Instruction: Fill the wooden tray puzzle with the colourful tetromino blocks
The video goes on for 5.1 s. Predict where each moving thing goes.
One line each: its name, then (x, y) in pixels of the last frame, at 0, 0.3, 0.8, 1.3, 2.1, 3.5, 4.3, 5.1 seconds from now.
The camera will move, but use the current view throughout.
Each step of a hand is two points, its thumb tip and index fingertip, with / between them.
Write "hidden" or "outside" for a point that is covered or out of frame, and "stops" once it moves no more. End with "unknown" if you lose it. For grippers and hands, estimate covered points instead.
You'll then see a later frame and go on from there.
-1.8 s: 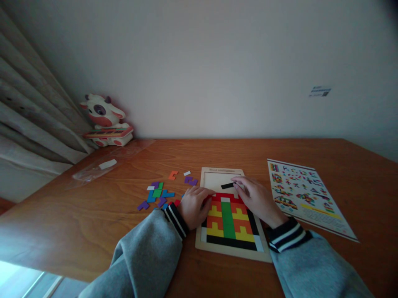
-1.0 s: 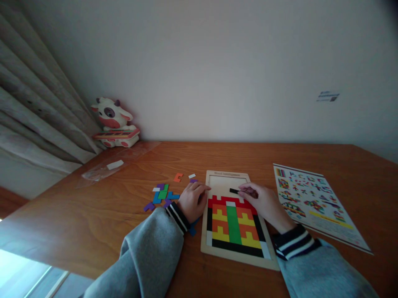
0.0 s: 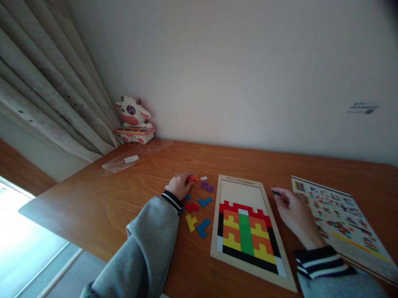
black bar block: (276, 193) (276, 195) (276, 196) (276, 196) (274, 196) (272, 201) stops
orange U-shaped block: (193, 179) (200, 181) (229, 198) (227, 192) (230, 202) (227, 202) stops
left hand: (192, 182)/(193, 176) (201, 182)/(202, 179) (227, 193)/(228, 192) (223, 190)/(223, 188) (228, 199)/(233, 199) (218, 186)/(220, 185) (168, 201)/(170, 193) (169, 198)/(172, 188)
right hand: (276, 194)/(272, 189) (277, 197)/(273, 191) (275, 198)/(272, 191) (274, 199)/(272, 191) (274, 198)/(271, 191) (259, 205)/(254, 199) (262, 203)/(259, 198) (260, 201)/(258, 194)

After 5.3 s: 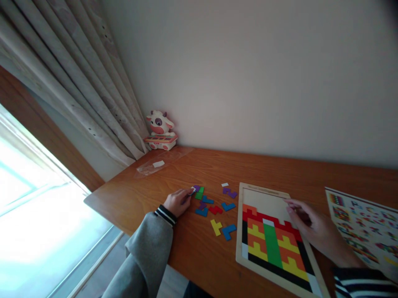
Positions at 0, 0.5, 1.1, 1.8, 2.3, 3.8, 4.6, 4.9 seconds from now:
blue block: (190, 195) (202, 190) (208, 195) (211, 197) (213, 190) (246, 198) (253, 191) (244, 199)
blue block: (201, 212) (201, 212) (201, 212) (200, 205) hidden (238, 199) (216, 178) (236, 196)
left hand: (189, 197)/(195, 190) (201, 189)/(203, 187) (209, 209)/(212, 200) (208, 211)/(214, 203) (205, 197)/(212, 194) (240, 205)/(240, 199) (216, 178)/(214, 179) (235, 199)/(236, 196)
right hand: (289, 212)/(285, 203) (290, 212)/(286, 205) (226, 239)/(226, 229) (225, 235)/(225, 227) (223, 233)/(220, 225) (244, 200)/(238, 199) (255, 195)/(252, 192) (244, 203)/(239, 197)

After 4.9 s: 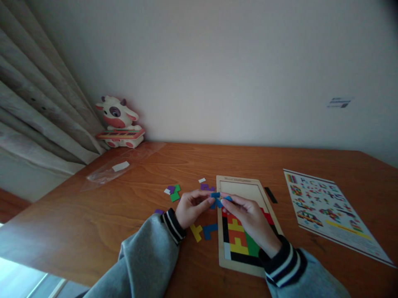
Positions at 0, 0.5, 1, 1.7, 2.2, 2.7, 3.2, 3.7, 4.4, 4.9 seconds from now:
blue block: (225, 199) (247, 189) (273, 193) (275, 195) (280, 196) stops
blue block: (216, 196) (252, 182) (272, 187) hidden hidden hidden hidden (290, 191) stops
small purple L-shaped block: (211, 189) (211, 189) (211, 189) (206, 192) (205, 191) (203, 192) (206, 193) (238, 200) (261, 193) (261, 204)
small purple L-shaped block: (204, 187) (204, 187) hidden hidden (196, 192) (195, 194) (195, 194) (225, 203) (223, 198) (224, 199)
left hand: (215, 199)/(215, 194) (215, 190)/(215, 186) (209, 196)/(211, 193) (206, 194)/(209, 192) (205, 194)/(207, 189) (205, 193)/(207, 193) (209, 194)/(210, 192) (232, 208)/(229, 205) (228, 202)/(225, 202) (229, 204)/(226, 204)
right hand: (224, 201)/(218, 194) (249, 186)/(246, 184) (268, 186)/(266, 185) (269, 191)/(266, 188) (269, 188)/(268, 185) (272, 185)/(270, 183) (263, 185)/(259, 185) (239, 205)/(234, 207) (263, 191)/(257, 187) (261, 201)/(259, 202)

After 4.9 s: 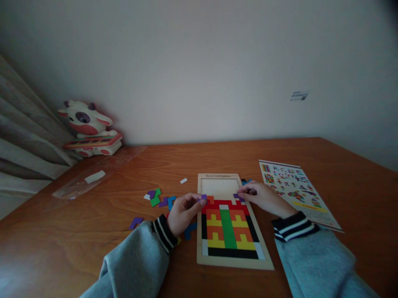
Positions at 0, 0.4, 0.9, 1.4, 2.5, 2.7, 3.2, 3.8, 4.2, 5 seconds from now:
black bar block: (244, 182) (244, 182) (244, 182) (244, 182) (244, 182) (244, 182) (244, 182) (246, 183) (248, 184) (230, 185)
blue block: (247, 188) (247, 188) (247, 188) hidden hidden hidden (252, 185) (252, 185) (252, 184) (237, 184)
blue block: (248, 183) (248, 183) (248, 183) (248, 183) (248, 183) (249, 183) (250, 183) (246, 180) (247, 181) (232, 182)
small purple L-shaped block: (203, 197) (204, 197) (212, 205) (232, 189) (231, 199) stops
left hand: (205, 202)/(205, 202) (205, 201)/(205, 200) (212, 210)/(209, 207) (208, 203)/(209, 204) (210, 204)/(210, 205) (206, 201)/(207, 199) (175, 186)/(176, 184) (177, 214)/(180, 199) (179, 213)/(183, 202) (187, 211)/(189, 196)
right hand: (238, 194)/(237, 195) (240, 191)/(240, 195) (213, 211)/(213, 212) (234, 191)/(230, 190) (231, 192)/(231, 198) (242, 183)/(239, 184) (248, 185)/(248, 181) (251, 186)/(248, 184) (252, 187)/(249, 184) (240, 188)/(235, 182)

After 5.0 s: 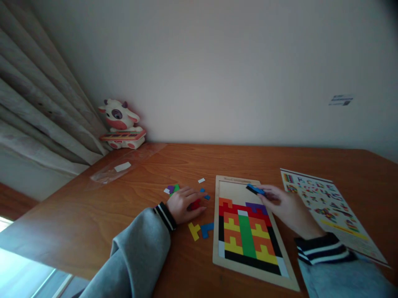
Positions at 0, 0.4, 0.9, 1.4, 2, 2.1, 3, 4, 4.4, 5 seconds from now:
black bar block: (252, 190) (219, 188) (182, 185) (183, 185) (187, 188) stops
blue block: (258, 190) (218, 220) (186, 184) stops
blue block: (254, 188) (221, 219) (190, 183) stops
green zigzag block: (176, 188) (176, 188) (176, 188) (176, 188) (176, 188) (176, 188) (176, 194) (183, 193) (185, 187) (187, 178)
left hand: (204, 209)/(208, 195) (222, 230)/(227, 219) (187, 183)/(188, 182) (189, 184)/(190, 182) (173, 204)/(174, 181) (173, 203)/(175, 181) (178, 200)/(180, 190) (186, 189)/(187, 186) (191, 193)/(193, 189) (190, 176)/(189, 175)
right hand: (261, 195)/(255, 188) (226, 226)/(221, 220) (260, 193)/(259, 191) (260, 194)/(260, 190) (260, 194)/(261, 189) (260, 194)/(261, 189) (260, 194)/(260, 191) (240, 206)/(237, 202) (202, 237)/(202, 227) (203, 242)/(200, 225)

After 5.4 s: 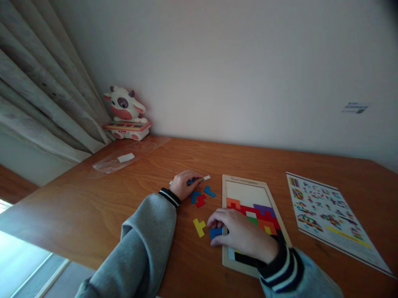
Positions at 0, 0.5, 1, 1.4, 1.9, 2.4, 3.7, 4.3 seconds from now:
blue T-shaped block: (216, 233) (206, 231) (273, 186) (259, 191) (243, 205) (240, 214) (243, 215) (243, 215)
wooden puzzle tray: (252, 223) (252, 223) (252, 223) (252, 227) (249, 235) stops
left hand: (202, 180)/(203, 179) (204, 183)/(206, 181) (222, 203)/(229, 200) (220, 201)/(226, 199) (220, 203)/(226, 201) (225, 213)/(233, 212) (232, 203)/(232, 200) (223, 199)/(222, 197)
right hand: (212, 248)/(208, 229) (202, 248)/(197, 229) (275, 180)/(267, 183) (259, 188)/(254, 189) (240, 198)/(236, 197) (235, 205)/(231, 201) (237, 207)/(233, 206) (238, 200)/(232, 197)

